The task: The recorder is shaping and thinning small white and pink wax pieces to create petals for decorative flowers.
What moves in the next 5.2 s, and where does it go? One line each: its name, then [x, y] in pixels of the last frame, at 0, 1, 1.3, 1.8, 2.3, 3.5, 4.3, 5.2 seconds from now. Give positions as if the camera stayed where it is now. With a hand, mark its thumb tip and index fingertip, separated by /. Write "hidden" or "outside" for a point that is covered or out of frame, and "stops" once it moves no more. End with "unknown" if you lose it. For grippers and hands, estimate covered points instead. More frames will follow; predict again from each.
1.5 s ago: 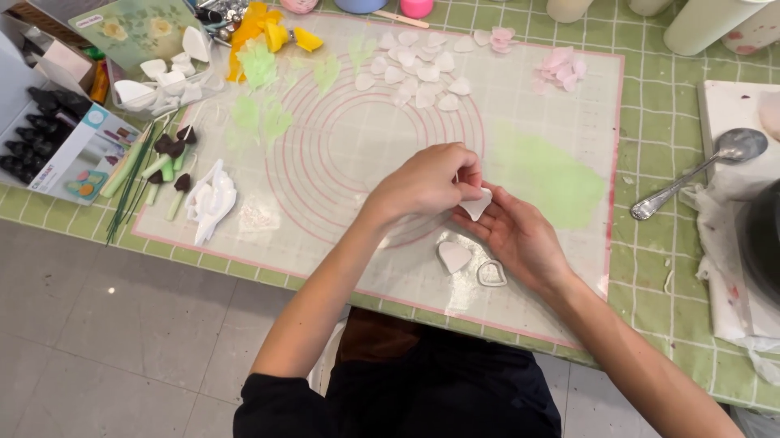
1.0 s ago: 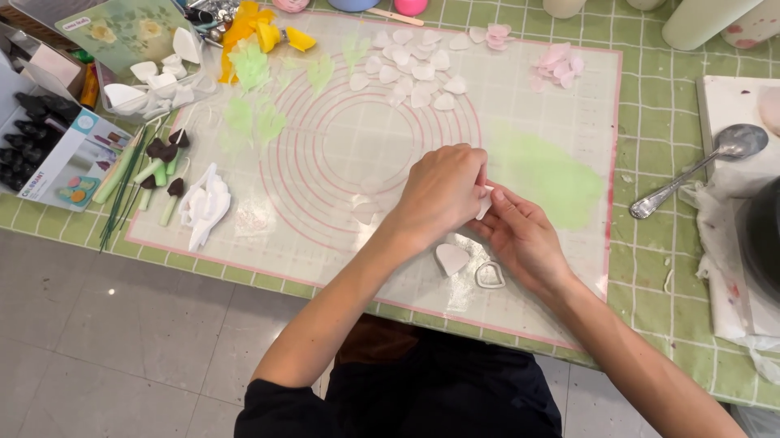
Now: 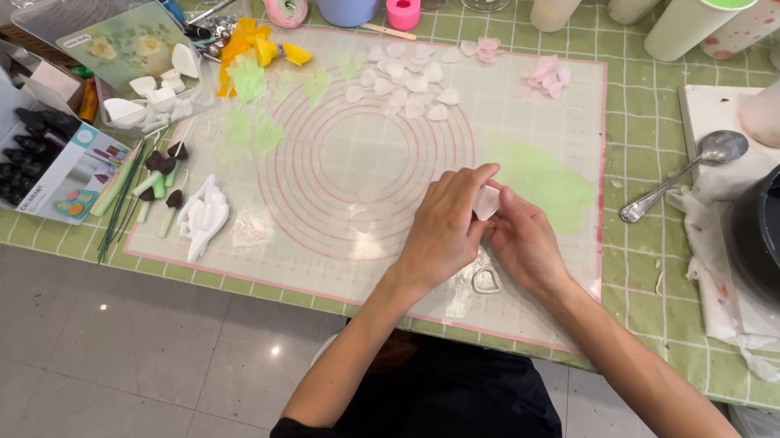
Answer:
white petal mold, concave half: [490, 202] [503, 196] [507, 193] [500, 193] [502, 202] [485, 194] [495, 207] [492, 192]
white petal mold, convex half: [485, 203] [504, 201] [509, 198] [503, 197] [507, 207] [477, 195] hidden [454, 251]
thin white wax petal: hidden hidden hidden hidden hidden hidden [487, 208] [387, 108]
left hand: [484, 225]/[495, 168] [504, 199]/[504, 181] [520, 198]/[501, 182] [510, 196]/[499, 178] [519, 206]/[502, 181] [488, 205]/[476, 177] [487, 215]/[477, 186] [375, 103]/[374, 99]
right hand: [510, 190]/[479, 183] [513, 206]/[503, 185] [516, 203]/[504, 183] [513, 198]/[497, 176] [513, 207]/[500, 183] [501, 196]/[478, 177] [521, 199]/[486, 195] [517, 185]/[484, 175]

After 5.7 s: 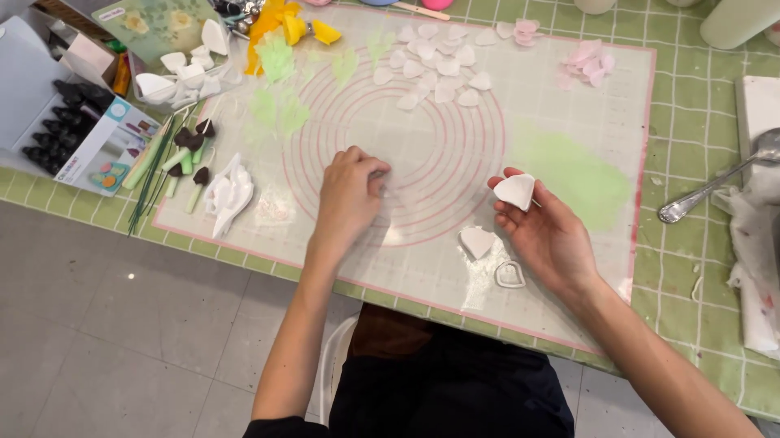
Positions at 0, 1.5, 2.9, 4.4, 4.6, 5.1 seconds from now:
white petal mold, concave half: [516, 191] [516, 199] [524, 190] [523, 197] [541, 192] [541, 190]
white petal mold, convex half: [477, 242] [477, 242] [519, 192] [521, 201] [541, 196] [540, 196]
left hand: [378, 183]/[386, 173] [514, 194]/[500, 191] [526, 209]/[522, 173] [514, 187]/[520, 181] [554, 199]/[529, 164] [554, 195]/[537, 175]
right hand: [541, 183]/[506, 172] [537, 185]/[498, 182] [551, 178]/[509, 178] [529, 203]/[519, 185] [560, 189]/[534, 179] [562, 187]/[533, 182]

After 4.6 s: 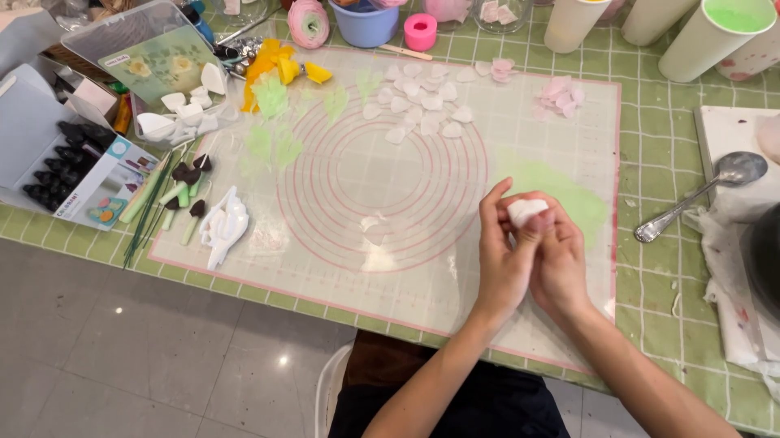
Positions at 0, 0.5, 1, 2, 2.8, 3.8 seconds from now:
white petal mold, concave half: [526, 211] [527, 209] [519, 219] [521, 219] [509, 212] [507, 223]
white petal mold, convex half: [528, 214] [528, 214] [519, 224] [522, 223] [502, 214] hidden
left hand: [539, 217]/[514, 184] [539, 213]/[522, 195] [518, 217]/[515, 202] [540, 218]/[524, 208] [503, 202]/[502, 191] [498, 230]/[490, 210]
right hand: [545, 208]/[520, 199] [547, 206]/[519, 201] [527, 228]/[518, 208] [534, 222]/[513, 218] [519, 209]/[498, 196] [531, 217]/[497, 213]

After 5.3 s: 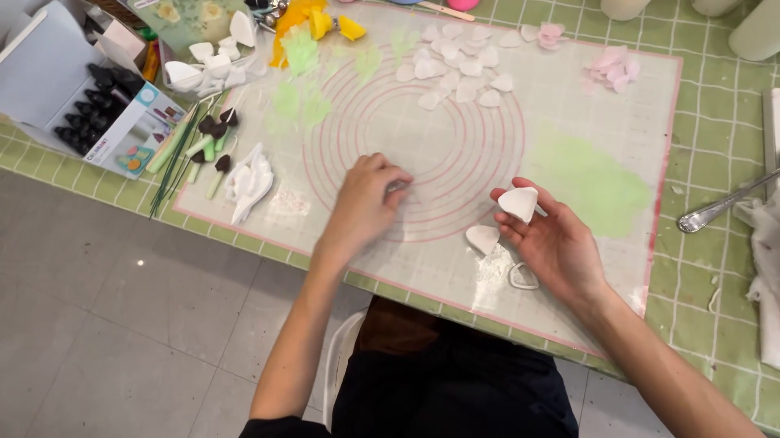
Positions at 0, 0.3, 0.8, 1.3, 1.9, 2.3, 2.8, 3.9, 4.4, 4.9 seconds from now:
white petal mold, concave half: [519, 202] [517, 205] [513, 205] [529, 209] [527, 206] [539, 195] [544, 197] [559, 203] [565, 190] [576, 184]
white petal mold, convex half: [483, 238] [483, 238] [483, 238] [483, 238] [483, 238] [490, 241] [542, 198] [556, 207] [561, 195] [571, 191]
thin white wax petal: hidden hidden hidden [524, 207] [527, 205] [539, 195] hidden hidden hidden hidden
left hand: [404, 196]/[407, 183] [426, 207]/[420, 188] [428, 197]/[419, 194] [528, 210]/[514, 208] [527, 197]/[513, 182] [495, 261]/[496, 227] [546, 218]/[554, 169] [545, 190]/[551, 188] [559, 188]/[561, 175] [584, 187]/[576, 164]
right hand: [547, 199]/[515, 182] [545, 199]/[515, 184] [544, 199]/[513, 182] [551, 198]/[512, 185] [550, 195]/[517, 182] [573, 183]/[533, 174] [568, 190]/[530, 180] [556, 205]/[548, 190] [577, 197]/[560, 176] [597, 187]/[574, 170]

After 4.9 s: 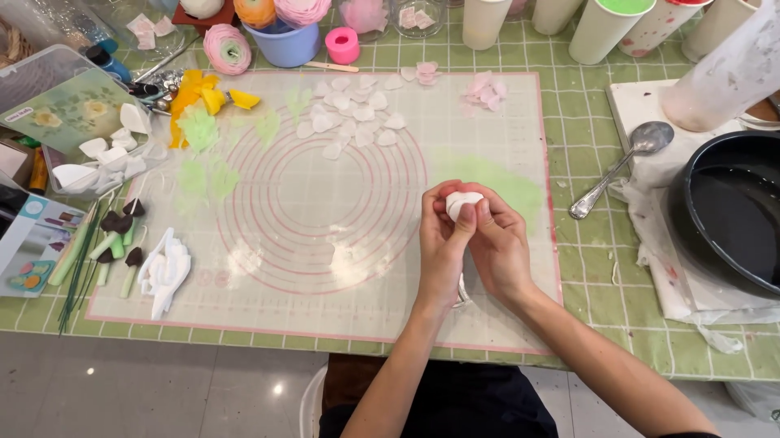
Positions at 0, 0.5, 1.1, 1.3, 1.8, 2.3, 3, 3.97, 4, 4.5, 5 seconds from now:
white petal mold, concave half: [463, 202] [462, 213] [465, 211] [469, 212] [469, 215] [469, 207] [453, 213] [458, 220] [458, 221] [450, 220] [446, 212]
white petal mold, convex half: [463, 208] [460, 218] [466, 216] [470, 216] [471, 218] [468, 212] [430, 210] [423, 241] [422, 242] [419, 256] [419, 256]
thin white wax petal: hidden hidden hidden hidden hidden hidden [452, 214] [447, 223] [447, 223] [420, 223] [327, 152]
left hand: [468, 204]/[459, 185] [456, 208]/[454, 202] [477, 207]/[464, 199] [486, 207]/[469, 202] [485, 209]/[469, 202] [463, 204]/[462, 193] [437, 213]/[429, 192] [453, 239]/[434, 221] [454, 239]/[433, 223] [415, 218]/[412, 214] [328, 173]/[327, 163]
right hand: [482, 201]/[460, 190] [471, 215]/[454, 205] [477, 207]/[463, 204] [483, 205]/[467, 204] [480, 210]/[466, 208] [479, 208]/[462, 197] [469, 202]/[440, 195] [472, 215]/[463, 216] [470, 215]/[463, 217] [468, 212]/[462, 214] [465, 200]/[435, 192]

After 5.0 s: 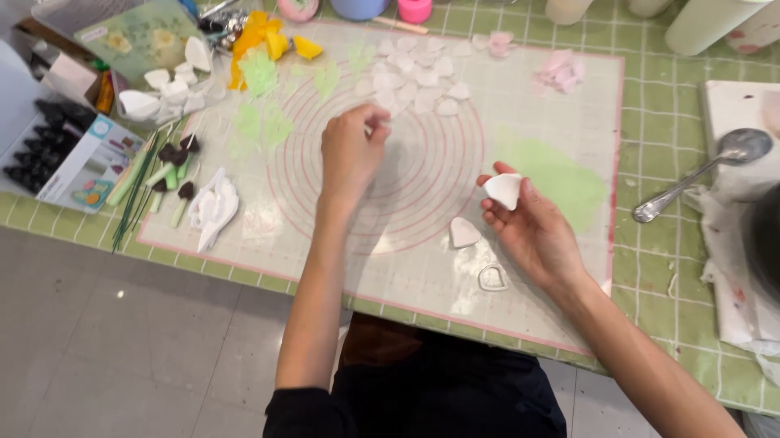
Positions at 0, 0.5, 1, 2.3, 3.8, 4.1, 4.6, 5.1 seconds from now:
white petal mold, concave half: [503, 190] [493, 196] [493, 198] [484, 200] [510, 188] [514, 185] [537, 187] [536, 187]
white petal mold, convex half: [463, 232] [463, 232] [463, 232] [463, 232] [466, 229] [500, 190] [528, 191] [534, 192]
thin white wax petal: hidden hidden hidden [425, 211] [510, 188] hidden hidden hidden
left hand: [386, 129]/[386, 119] [352, 215]/[360, 206] [352, 201]/[359, 206] [421, 205]/[413, 201] [468, 245]/[478, 214] [517, 212]/[503, 165] [538, 231]/[543, 174] [525, 184]/[529, 174]
right hand: [529, 180]/[495, 167] [515, 184]/[484, 172] [517, 186]/[484, 172] [511, 192]/[479, 180] [536, 180]/[505, 169] [544, 176]/[505, 166] [542, 183]/[524, 166] [538, 195]/[531, 174]

